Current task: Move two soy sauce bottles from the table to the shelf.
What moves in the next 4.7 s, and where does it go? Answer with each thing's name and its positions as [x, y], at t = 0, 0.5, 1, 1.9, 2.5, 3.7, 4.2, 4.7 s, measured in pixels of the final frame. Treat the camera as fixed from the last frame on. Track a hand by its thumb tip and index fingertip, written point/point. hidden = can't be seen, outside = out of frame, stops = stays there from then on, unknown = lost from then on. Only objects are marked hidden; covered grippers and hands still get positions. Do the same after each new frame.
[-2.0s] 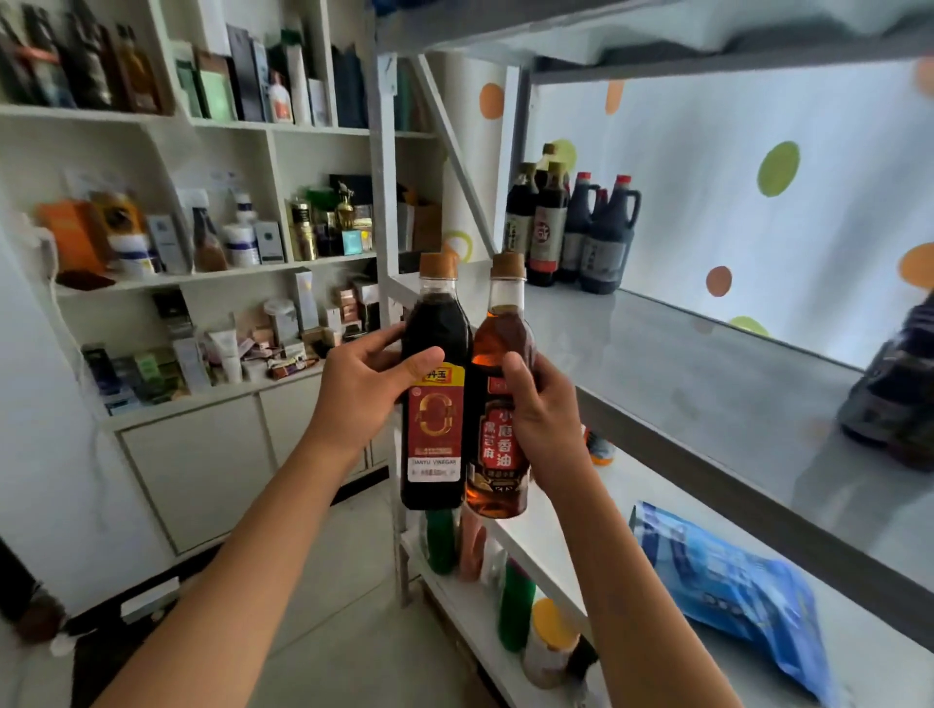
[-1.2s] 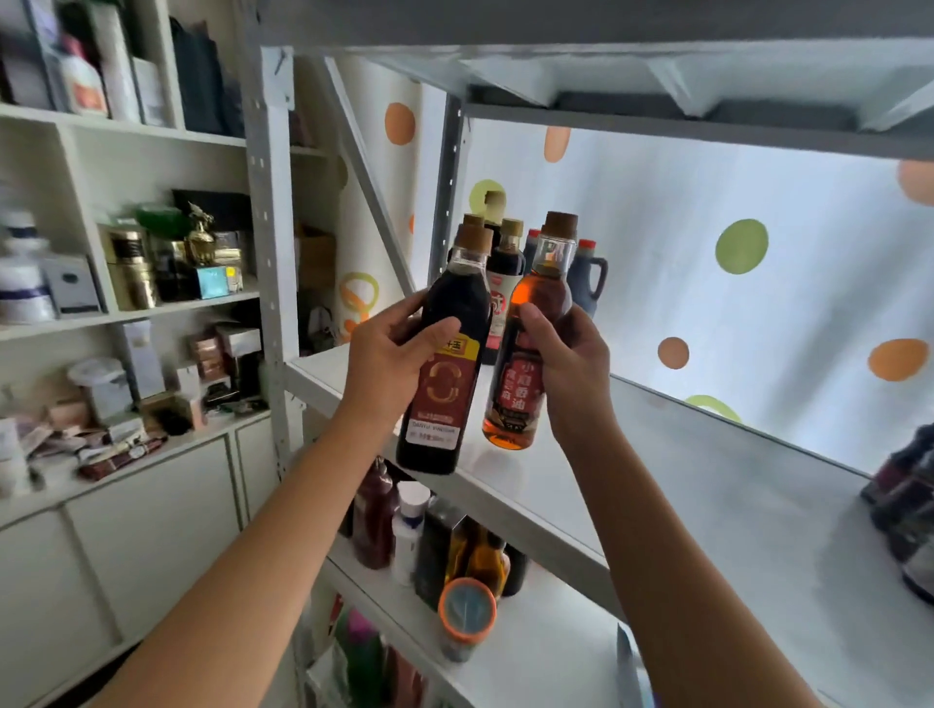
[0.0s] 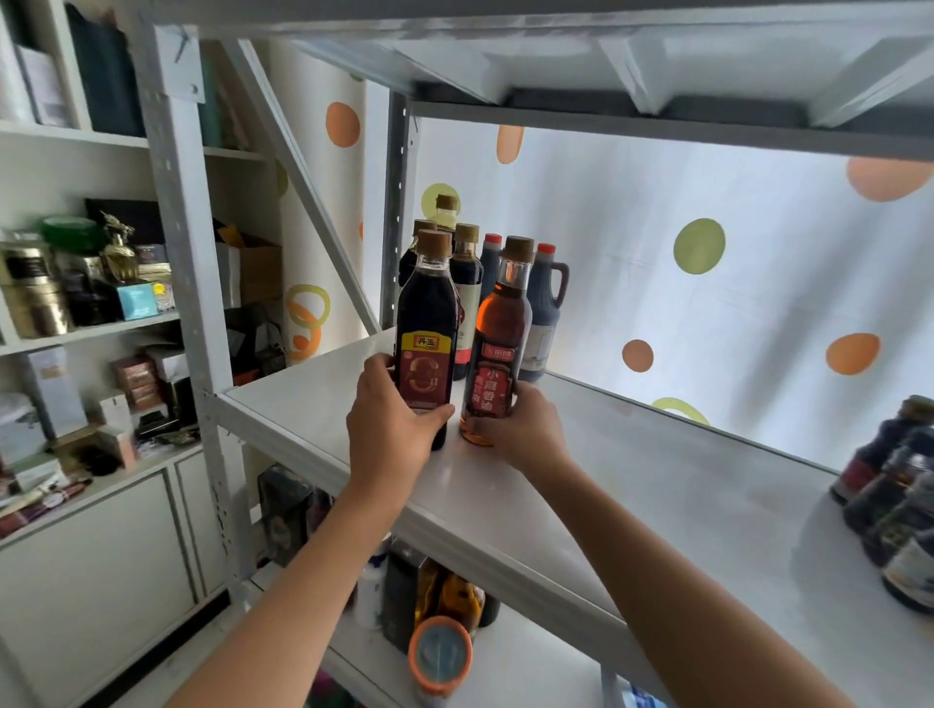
dark soy sauce bottle with maroon and yellow label: [425, 345] [401, 312] [408, 302] [401, 305] stops
amber sesame oil bottle with red label: [498, 346] [502, 317] [495, 307] stops
left hand: [455, 400]/[394, 363] [419, 362]/[385, 327] [424, 351]/[391, 315] [381, 381]/[358, 354] [305, 659]/[276, 584] unknown
right hand: [467, 418]/[487, 394] [472, 378]/[491, 376] [472, 368]/[489, 373] [466, 427]/[486, 412] [335, 637]/[346, 544] unknown

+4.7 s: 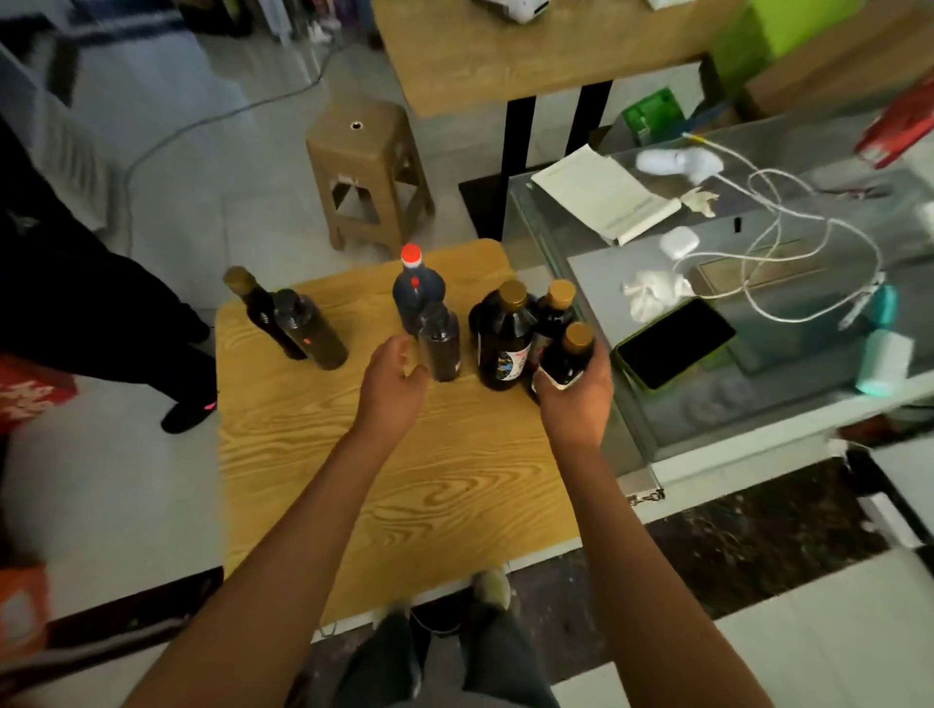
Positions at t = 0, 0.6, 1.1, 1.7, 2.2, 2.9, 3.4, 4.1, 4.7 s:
large dark bottle with white and blue label: [505, 337] [510, 333] [504, 389] [505, 396] [562, 510] outside hidden hidden hidden
square soy sauce bottle with cream label: [562, 365] [540, 383] [550, 429] [556, 427] [641, 547] outside hidden hidden hidden
left hand: [423, 365]/[416, 344] [545, 338]/[495, 287] [522, 414]/[513, 351] [541, 416]/[505, 366] [617, 473]/[610, 434] outside unknown
right hand: [534, 374]/[585, 339] [518, 398]/[557, 366] [520, 433]/[561, 412] [536, 441]/[555, 409] [644, 503]/[640, 477] outside unknown

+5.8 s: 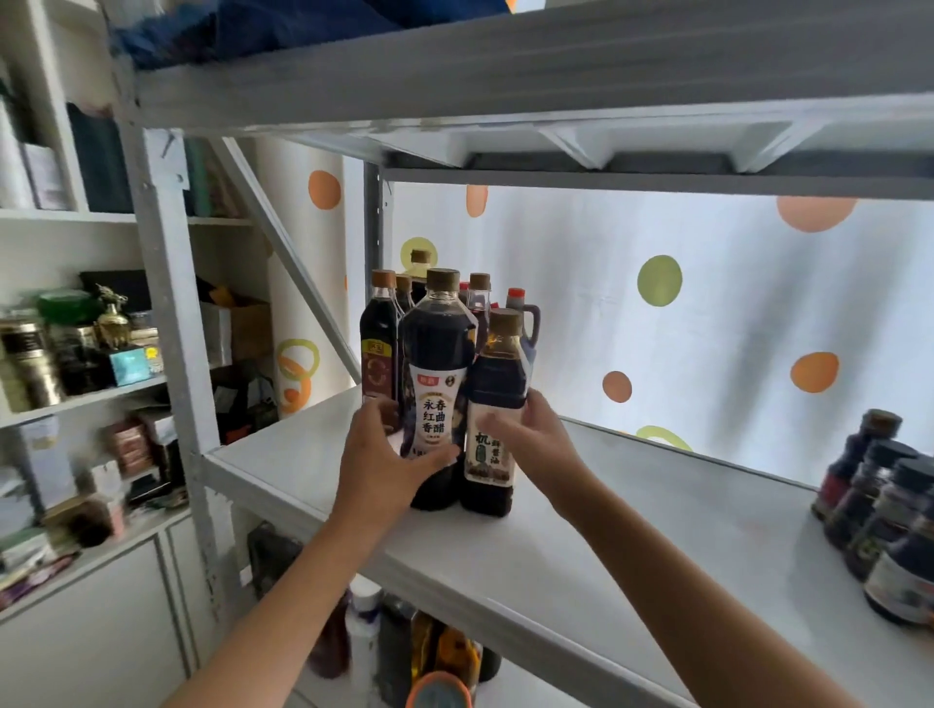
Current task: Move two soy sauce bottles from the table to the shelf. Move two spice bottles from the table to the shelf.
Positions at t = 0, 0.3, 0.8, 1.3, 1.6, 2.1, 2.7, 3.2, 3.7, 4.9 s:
large dark bottle with white and blue label: [436, 391] [439, 384] [426, 362] [424, 355] [425, 355] [423, 355] [420, 359] [420, 359] hidden hidden
square soy sauce bottle with cream label: [495, 416] [492, 414] [480, 386] [478, 379] [474, 374] [474, 374] [470, 381] [470, 381] hidden hidden
left hand: [456, 446]/[406, 405] [450, 441]/[425, 420] [434, 409]/[415, 395] [428, 400]/[412, 388] [429, 405]/[411, 387] [422, 419]/[403, 398] [363, 590]/[349, 528] outside unknown
right hand: [478, 424]/[489, 396] [475, 468]/[488, 439] [461, 431]/[479, 410] [470, 429]/[480, 407] [468, 430]/[481, 407] [469, 429]/[486, 423] [408, 592]/[426, 530] outside unknown

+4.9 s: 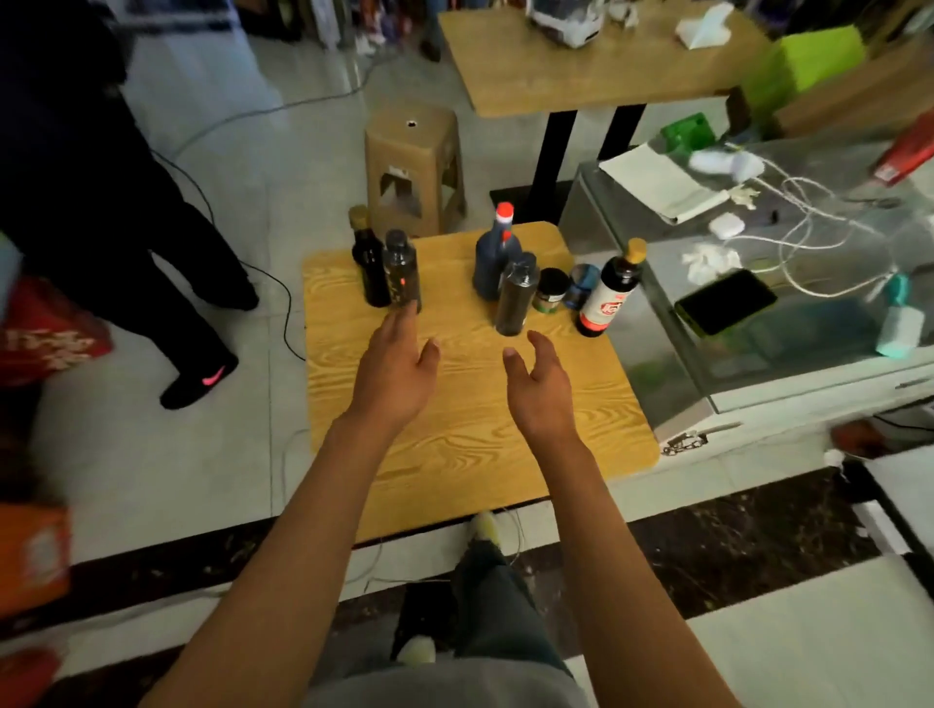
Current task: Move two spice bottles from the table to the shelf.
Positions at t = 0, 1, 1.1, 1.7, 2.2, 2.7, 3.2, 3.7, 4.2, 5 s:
black-wrapped bottle with gold characters: [401, 272] [412, 269] [414, 274] [453, 312] [456, 313] [468, 325] [516, 358] [612, 549] outside hidden
black-wrapped bottle with gold characters: [515, 295] [520, 274] [520, 280] [528, 315] [536, 331] [545, 343] [580, 384] [681, 643] outside hidden
left hand: [433, 337]/[411, 297] [416, 248]/[397, 248] [416, 254]/[396, 257] [460, 280]/[451, 294] [464, 335]/[453, 303] [469, 306]/[460, 300] [545, 320]/[539, 323] [688, 525]/[649, 483] outside unknown
right hand: [511, 351]/[529, 332] [511, 283]/[523, 267] [523, 273]/[530, 266] [556, 285]/[529, 293] [547, 296]/[525, 314] [561, 312]/[529, 326] [591, 345]/[590, 349] [714, 580]/[718, 561] outside unknown

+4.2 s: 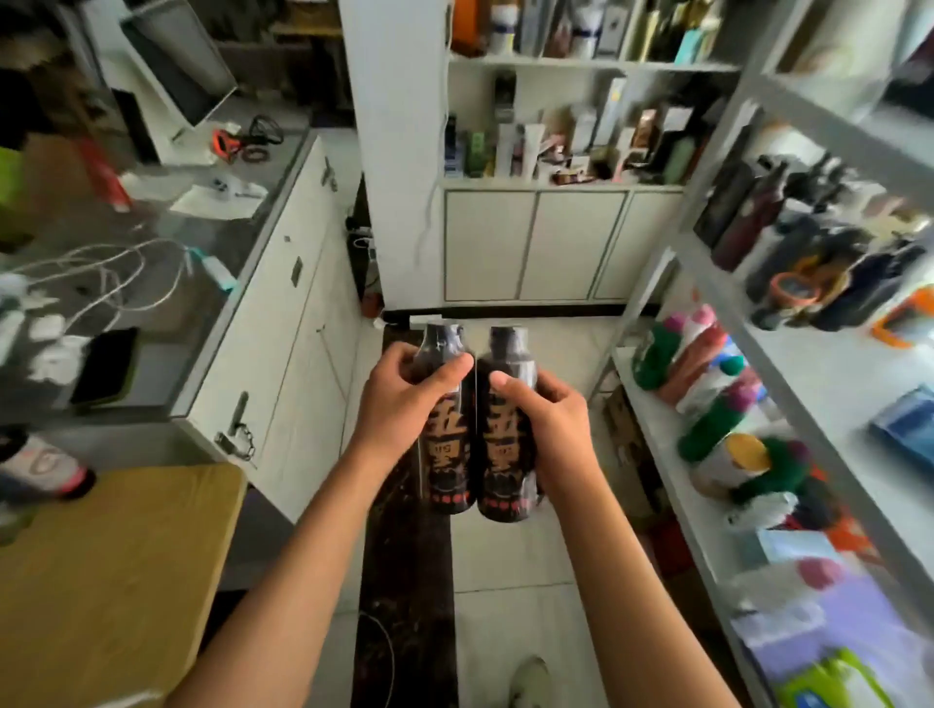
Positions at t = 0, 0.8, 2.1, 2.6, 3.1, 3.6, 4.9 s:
black-wrapped bottle with gold characters: [447, 419] [776, 101] outside outside outside outside outside
black-wrapped bottle with gold characters: [506, 425] [813, 135] outside outside [932, 17] outside [922, 2]
left hand: [471, 357]/[440, 365] [777, 86]/[731, 120] outside [922, 4]/[912, 11] [878, 68]/[870, 47] [891, 66]/[886, 48] [672, 146]/[668, 108]
right hand: [495, 383]/[495, 375] [794, 125]/[786, 132] outside outside [884, 85]/[920, 74] [895, 83]/[923, 83] [681, 155]/[701, 132]

